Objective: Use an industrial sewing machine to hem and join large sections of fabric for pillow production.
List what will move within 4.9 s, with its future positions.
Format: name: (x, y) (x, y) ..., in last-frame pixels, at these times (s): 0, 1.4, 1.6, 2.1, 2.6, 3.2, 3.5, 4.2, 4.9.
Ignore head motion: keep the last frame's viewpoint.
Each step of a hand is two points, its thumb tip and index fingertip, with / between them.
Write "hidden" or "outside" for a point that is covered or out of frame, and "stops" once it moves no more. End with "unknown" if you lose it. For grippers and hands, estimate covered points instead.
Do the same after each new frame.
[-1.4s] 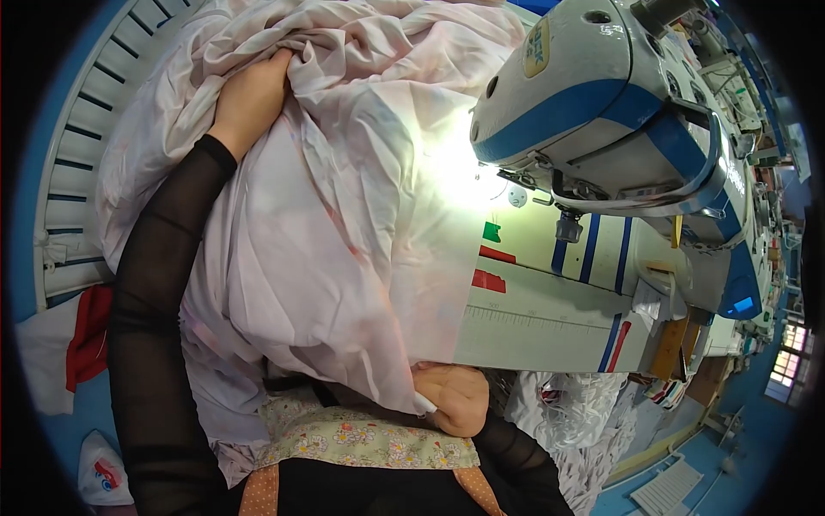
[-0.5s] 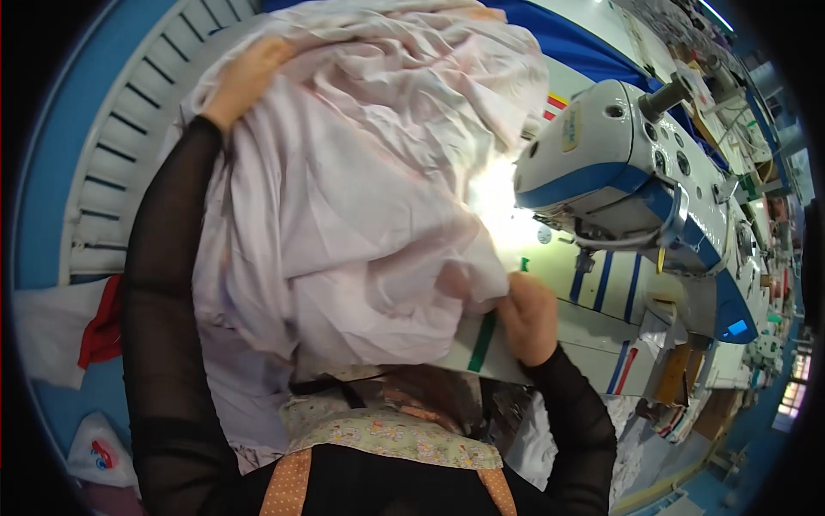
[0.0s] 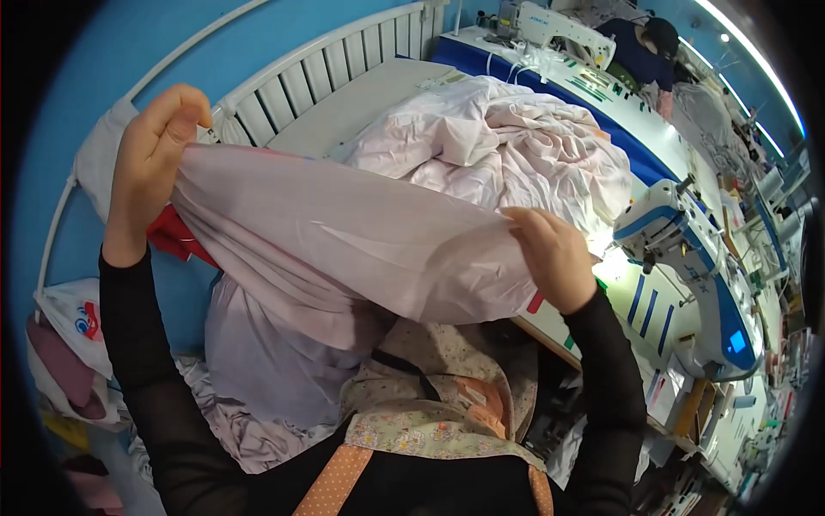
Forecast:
large pale pink fabric: (406, 219) (515, 227) (516, 226) (529, 235) (536, 234) (518, 250) (498, 260) (439, 260) (423, 250)
left hand: (196, 101)/(200, 118) (499, 174)/(498, 166) (510, 164)/(508, 158) (532, 206)/(531, 196) (549, 172)/(544, 163) (548, 145)/(546, 136) (501, 229)/(507, 213) (444, 331)/(439, 324) (343, 335)/(325, 323)
right hand: (520, 236)/(514, 218) (501, 394)/(499, 386) (510, 388)/(507, 377) (526, 383)/(525, 370) (547, 358)/(548, 346) (583, 310)/(581, 303) (596, 298)/(592, 294) (602, 289)/(596, 289) (578, 288)/(577, 282)

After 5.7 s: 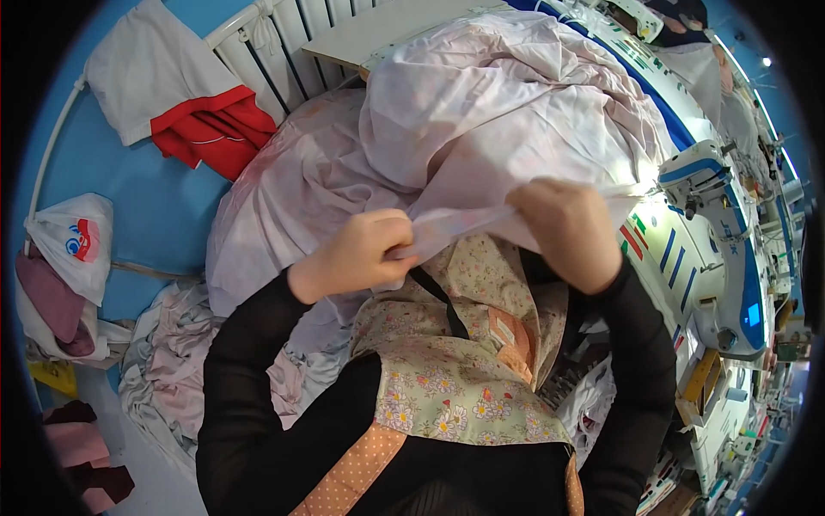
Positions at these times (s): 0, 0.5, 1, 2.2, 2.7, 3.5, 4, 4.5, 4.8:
large pale pink fabric: (445, 155) (432, 162) (373, 174) (507, 144) (532, 163) (551, 158) (566, 156) (578, 155) (575, 147)
left hand: (407, 259)/(389, 249) (425, 265)/(412, 257) (355, 263)/(346, 264) (533, 244)/(535, 244) (511, 179)/(516, 163) (514, 132)/(516, 128) (544, 112)/(542, 111) (551, 93)/(555, 89) (552, 84)/(557, 75)
right hand: (524, 213)/(513, 203) (663, 83)/(648, 63) (696, 79)/(685, 60) (753, 213)/(741, 193) (523, 338)/(520, 329) (539, 325)/(537, 317) (558, 320)/(561, 305) (591, 289)/(595, 275) (606, 265)/(607, 251)

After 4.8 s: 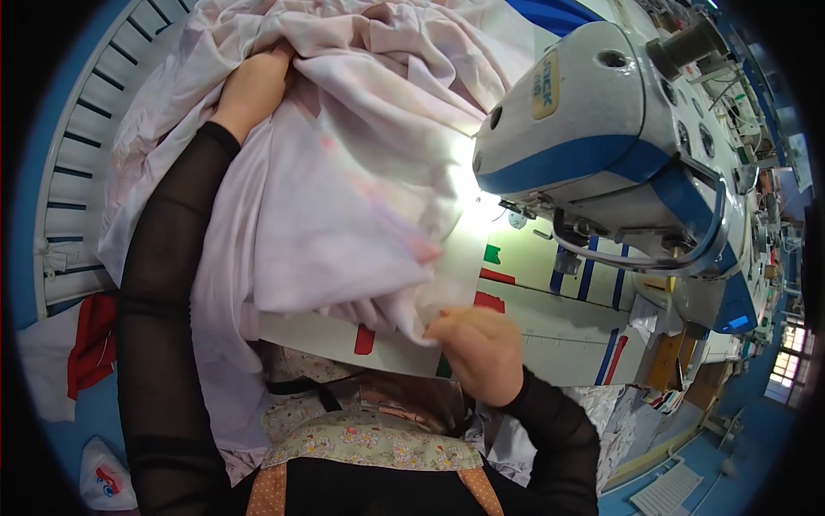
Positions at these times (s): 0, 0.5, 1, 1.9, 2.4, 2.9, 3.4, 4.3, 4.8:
large pale pink fabric: (329, 174) (165, 294) (145, 463) (169, 465) outside (293, 259) (308, 198) (329, 209) (328, 212)
right hand: (447, 341)/(434, 334) (453, 252)/(456, 249) (239, 384)/(218, 385) (233, 435)/(231, 435) (379, 510)/(350, 513) (411, 419)/(403, 412) (403, 395)/(396, 386) (421, 400)/(406, 394) (426, 390)/(421, 383)

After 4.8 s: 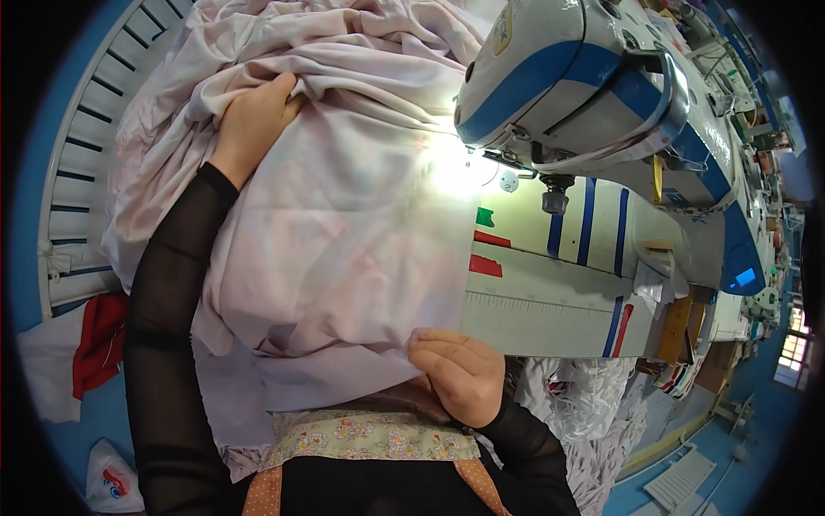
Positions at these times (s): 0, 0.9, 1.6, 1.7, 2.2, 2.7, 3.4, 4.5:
large pale pink fabric: (322, 187) (303, 179) (251, 267) (250, 286) (241, 327) (181, 375) (160, 412) (285, 230)
left hand: (305, 98)/(287, 95) (330, 52)/(324, 35) (352, 412)/(363, 383) (332, 418)/(338, 397) (326, 412)/(320, 397) (233, 442)/(227, 439) (224, 462)/(204, 471) (236, 183)/(227, 183)
right hand: (426, 364)/(419, 355) (461, 262)/(454, 249) (427, 320)/(421, 315) (405, 351)/(400, 346) (361, 382)/(359, 380) (280, 403)/(269, 396) (247, 455)/(223, 451) (402, 394)/(394, 389)

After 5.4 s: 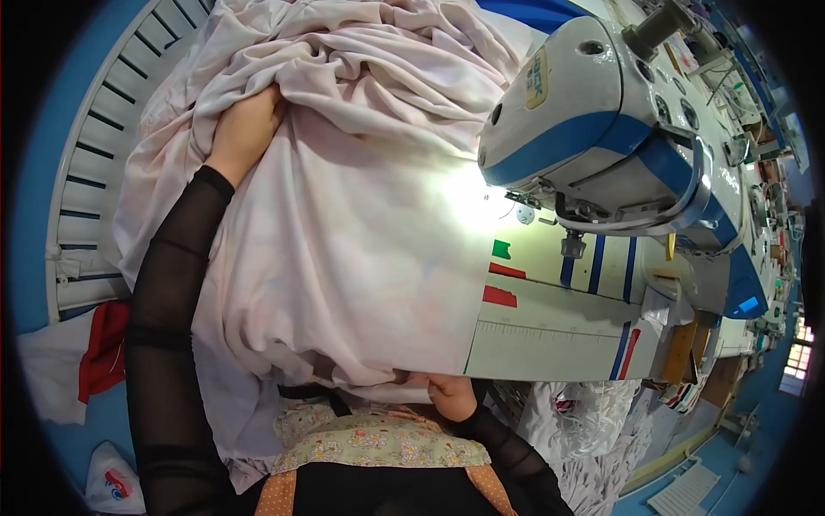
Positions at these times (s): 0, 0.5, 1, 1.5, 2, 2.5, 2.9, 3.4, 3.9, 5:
large pale pink fabric: (329, 193) (339, 210) (339, 207) (348, 182) (320, 202) (310, 204) (287, 209) (290, 215) (297, 202) (316, 135)
left hand: (283, 99)/(284, 85) (312, 176)/(301, 162) (334, 99)/(324, 91) (356, 47)/(353, 42) (280, 180)/(278, 114) (310, 98)/(296, 52) (428, 319)/(427, 310) (421, 346)/(432, 334) (416, 347)/(435, 325) (486, 104)/(484, 99)
right hand: (421, 384)/(409, 374) (433, 391)/(412, 388) (435, 401)/(421, 398) (456, 353)/(439, 346) (482, 313)/(473, 304) (484, 291)/(483, 284) (476, 317)/(469, 299) (480, 344)/(487, 312) (478, 344)/(472, 335) (487, 300)/(481, 286)

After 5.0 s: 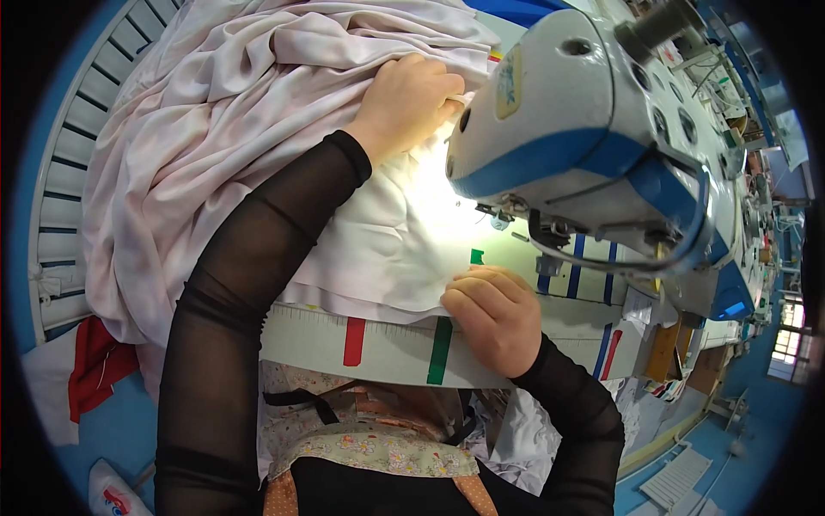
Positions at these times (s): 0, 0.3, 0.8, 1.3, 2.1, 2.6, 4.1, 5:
large pale pink fabric: (271, 148) (242, 146) (243, 192) (281, 180) (244, 179) (266, 159) (263, 163) (235, 157)
white ribbon strip: hidden hidden hidden hidden hidden hidden (586, 395) (439, 215)
left hand: (453, 102)/(450, 96) (454, 77)/(446, 73) (193, 238)/(166, 193) (329, 99)/(336, 85) (418, 271)/(435, 256) (404, 255)/(442, 246) (396, 218)/(436, 218) (383, 213)/(372, 208)
right hand: (459, 312)/(452, 298) (463, 273)/(454, 266) (472, 257)/(458, 250) (466, 262)/(457, 256) (468, 276)/(459, 267) (467, 285)/(454, 261) (584, 400)/(592, 397) (490, 232)/(496, 233)

